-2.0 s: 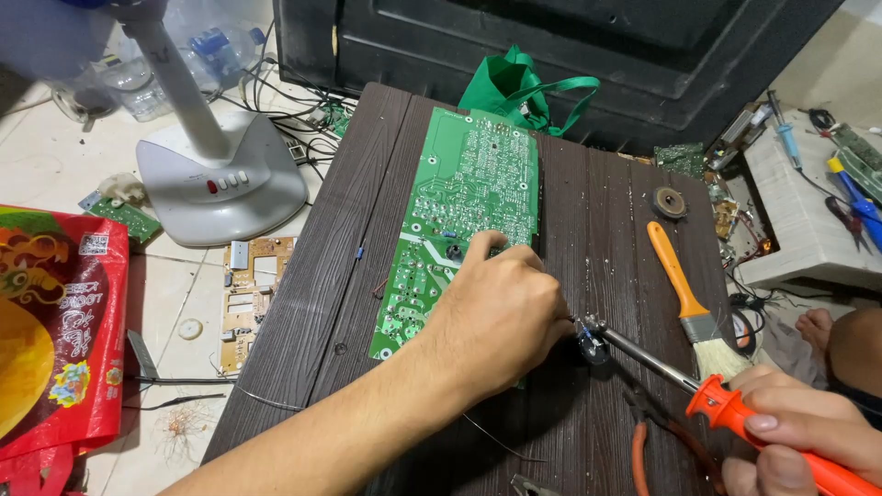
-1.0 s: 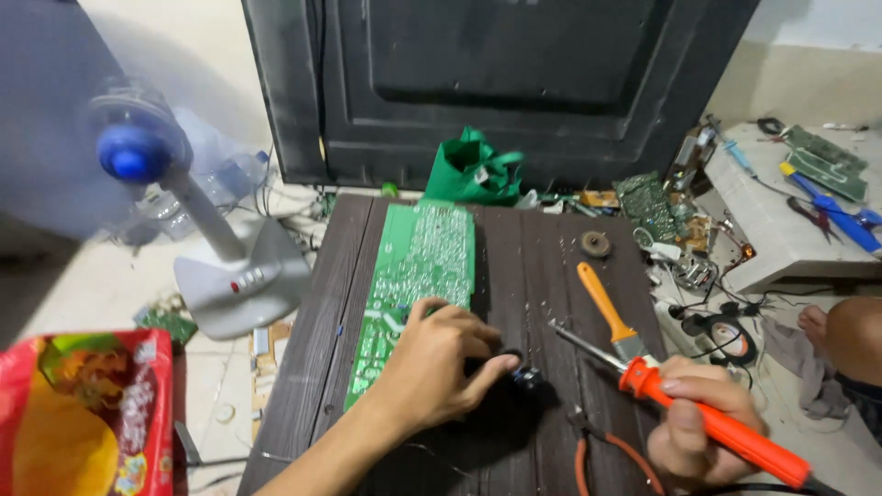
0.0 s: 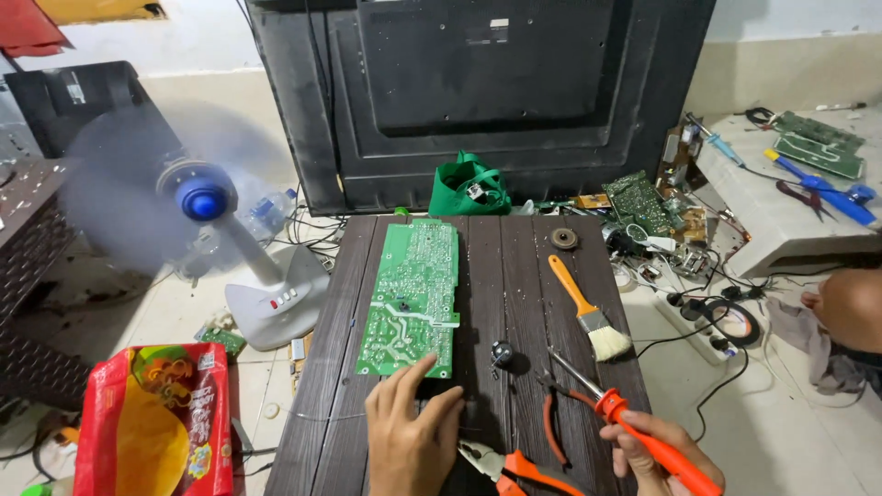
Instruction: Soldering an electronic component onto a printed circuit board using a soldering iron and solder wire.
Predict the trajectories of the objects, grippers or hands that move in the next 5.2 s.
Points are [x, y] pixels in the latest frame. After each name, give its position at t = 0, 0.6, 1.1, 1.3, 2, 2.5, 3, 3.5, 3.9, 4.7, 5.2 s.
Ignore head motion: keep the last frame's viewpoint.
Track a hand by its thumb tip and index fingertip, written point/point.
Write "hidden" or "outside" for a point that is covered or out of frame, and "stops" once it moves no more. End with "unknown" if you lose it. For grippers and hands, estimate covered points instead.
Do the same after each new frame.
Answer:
orange soldering iron: [615, 408] [608, 418] [592, 379] [576, 360] [581, 396] [567, 389] [561, 386] [570, 390] [574, 393] [618, 418] [573, 392]
silver solder wire: [335, 417] [347, 419] [344, 462] [366, 470] stops
left hand: [457, 400]/[458, 392] [456, 412]/[449, 409] [464, 380]/[459, 374] [466, 381]/[460, 376] [462, 372]/[461, 371] [462, 371]/[460, 377] [463, 372]/[459, 376] [463, 371]/[459, 378] [463, 371]/[460, 376] [459, 377]/[454, 385] [498, 374]/[476, 382]
right hand: [626, 430]/[624, 416] [611, 446]/[608, 433] [605, 397]/[615, 385] [581, 380]/[588, 371] [610, 414]/[596, 403] [596, 415]/[580, 389] [588, 405]/[574, 396] [598, 408]/[584, 396] [604, 411]/[589, 400] [629, 432]/[643, 452] [585, 419]/[574, 403]

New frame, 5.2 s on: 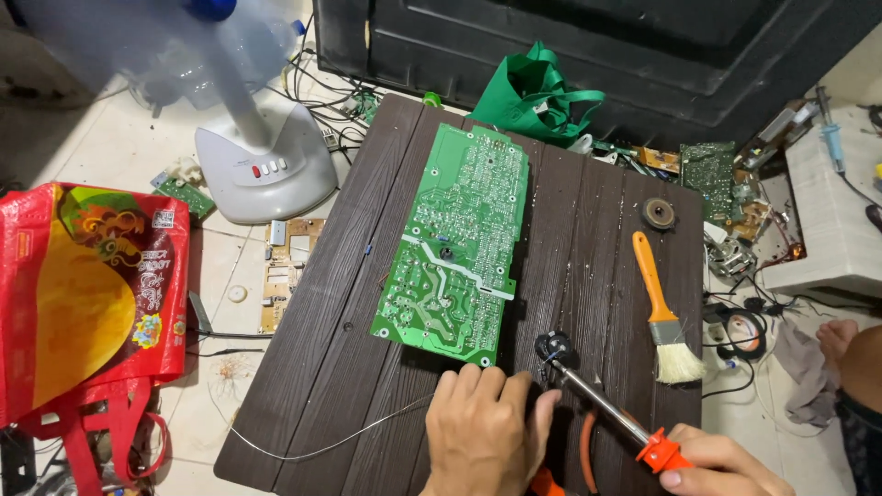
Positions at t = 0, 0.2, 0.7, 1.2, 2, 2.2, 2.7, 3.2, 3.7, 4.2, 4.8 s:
left hand: [558, 390]/[523, 387] [556, 390]/[522, 394] [546, 380]/[527, 382] stops

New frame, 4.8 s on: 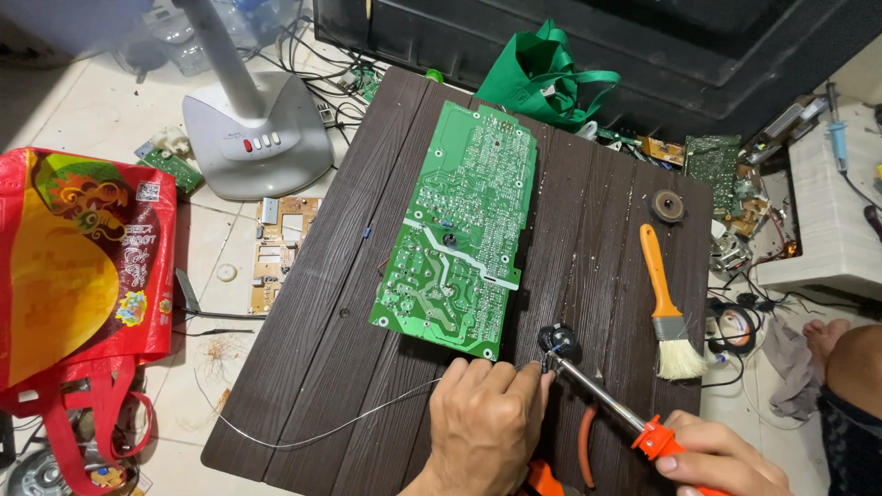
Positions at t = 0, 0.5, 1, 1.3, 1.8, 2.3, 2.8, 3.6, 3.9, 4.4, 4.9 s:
orange soldering iron: [657, 440] [660, 443] [659, 443] [657, 438] [656, 438] [657, 439] [661, 438] [658, 436] [656, 431] [656, 421] [658, 425]
right hand: [676, 492]/[663, 464] [681, 490]/[667, 465] [681, 493]/[668, 465] [680, 492]/[666, 464] [681, 494]/[666, 463] [684, 494]/[668, 462] [688, 494]/[672, 460] [684, 489]/[668, 458] [681, 481]/[665, 453] [691, 465]/[667, 434] [695, 474]/[673, 444]

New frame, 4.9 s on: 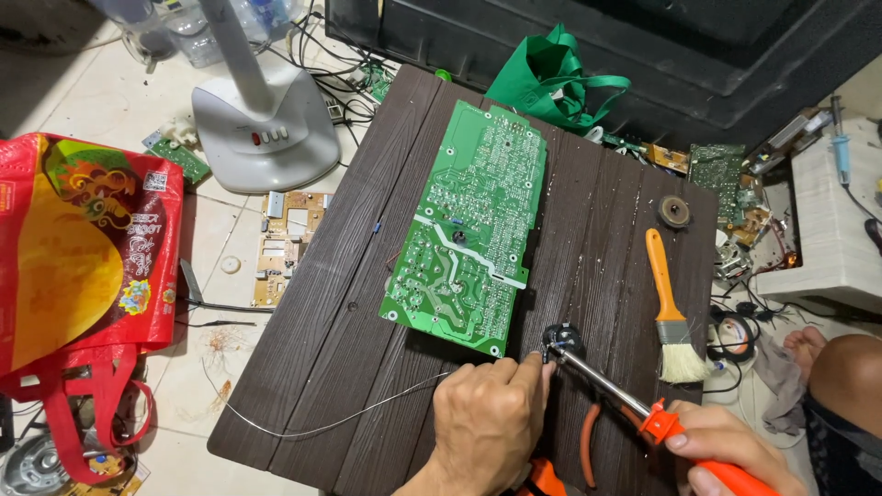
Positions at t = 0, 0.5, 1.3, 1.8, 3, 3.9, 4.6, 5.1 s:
orange soldering iron: [660, 424] [660, 428] [660, 427] [660, 430] [658, 430] [662, 435] [672, 437] [695, 429]
right hand: [695, 473]/[674, 443] [696, 475]/[673, 446] [695, 478]/[674, 445] [695, 481]/[674, 449] [694, 483]/[672, 452] [698, 490]/[677, 456] [710, 494]/[687, 457] [730, 476]/[715, 445]

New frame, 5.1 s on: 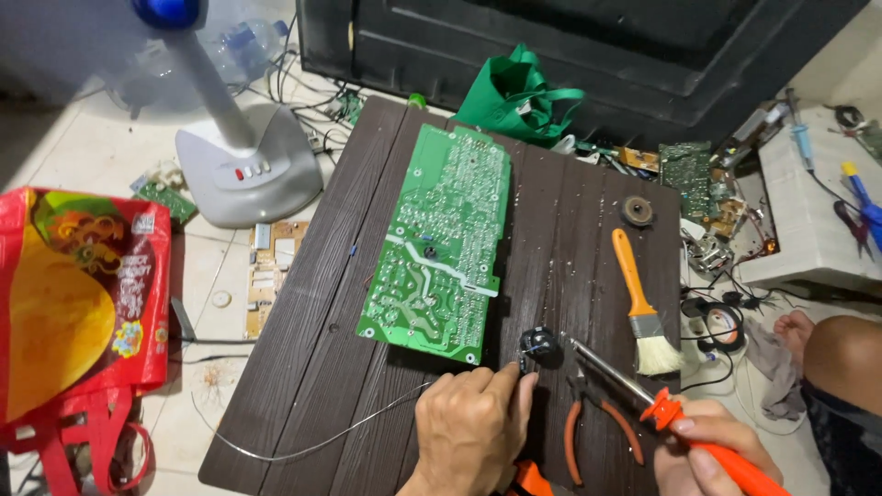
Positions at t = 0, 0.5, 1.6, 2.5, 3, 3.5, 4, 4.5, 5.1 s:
orange soldering iron: [666, 412] [712, 442] [610, 409] [628, 397] [606, 247] [553, 225] [549, 224] [652, 263] [685, 456]
silver solder wire: [345, 431] [349, 450] [436, 440] stops
left hand: [533, 377]/[515, 371] [529, 388]/[507, 367] [443, 384]/[464, 366] [449, 240]/[445, 237] [444, 242]/[441, 238] [436, 240]/[428, 239] [438, 233]/[429, 230] [447, 234]/[445, 234] [532, 430]/[534, 431]
right hand: [700, 453]/[685, 425] [740, 487]/[726, 456] [629, 439]/[603, 423] [689, 395]/[673, 400] [649, 237]/[614, 237] [591, 202]/[563, 214] [584, 201]/[558, 217] [692, 275]/[671, 255] outside/[672, 484]

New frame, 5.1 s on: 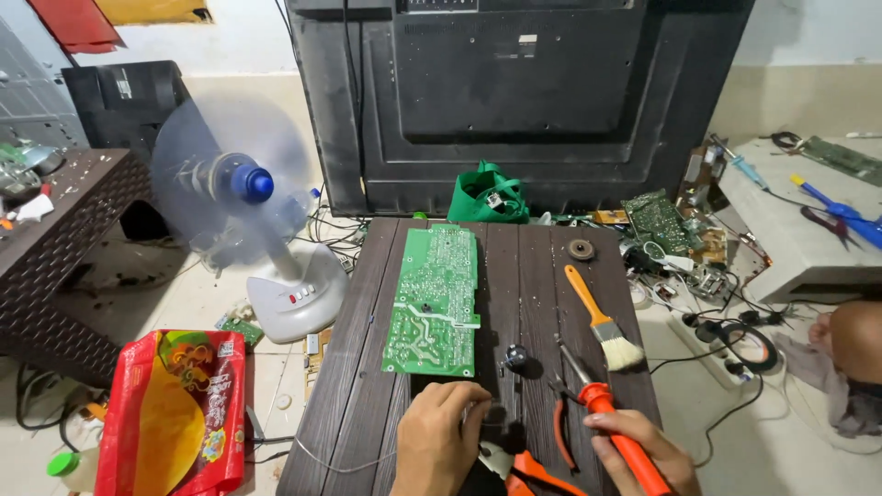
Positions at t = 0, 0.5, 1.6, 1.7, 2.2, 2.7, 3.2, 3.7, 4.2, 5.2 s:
orange soldering iron: [597, 400] [606, 417] [514, 332] [511, 338] [573, 325] [532, 332] [523, 327] [541, 326] [532, 339] [547, 336]
black cylindrical capacitor: [515, 358] [515, 358] [506, 383] [506, 387] [511, 384] [510, 372] [507, 365] stops
tiny blue electronic component: hidden [460, 385] [448, 434] [450, 433] [501, 369] [502, 369] [499, 370] [504, 369] [514, 382] [513, 379]
left hand: [485, 402]/[485, 401] [453, 390]/[456, 390] [441, 443]/[442, 435] [442, 444]/[444, 433] [499, 376]/[504, 355] [495, 371]/[503, 370] [490, 376]/[496, 369] [493, 375]/[499, 370] [491, 377]/[506, 380] [504, 388]/[507, 380]
right hand: [595, 439]/[591, 421] [603, 459]/[598, 430] [510, 399]/[511, 350] [516, 402]/[510, 359] [574, 353]/[574, 345] [535, 393]/[535, 365] [519, 380]/[517, 355] [522, 383]/[541, 354] [520, 387]/[540, 375] [526, 385]/[554, 368]

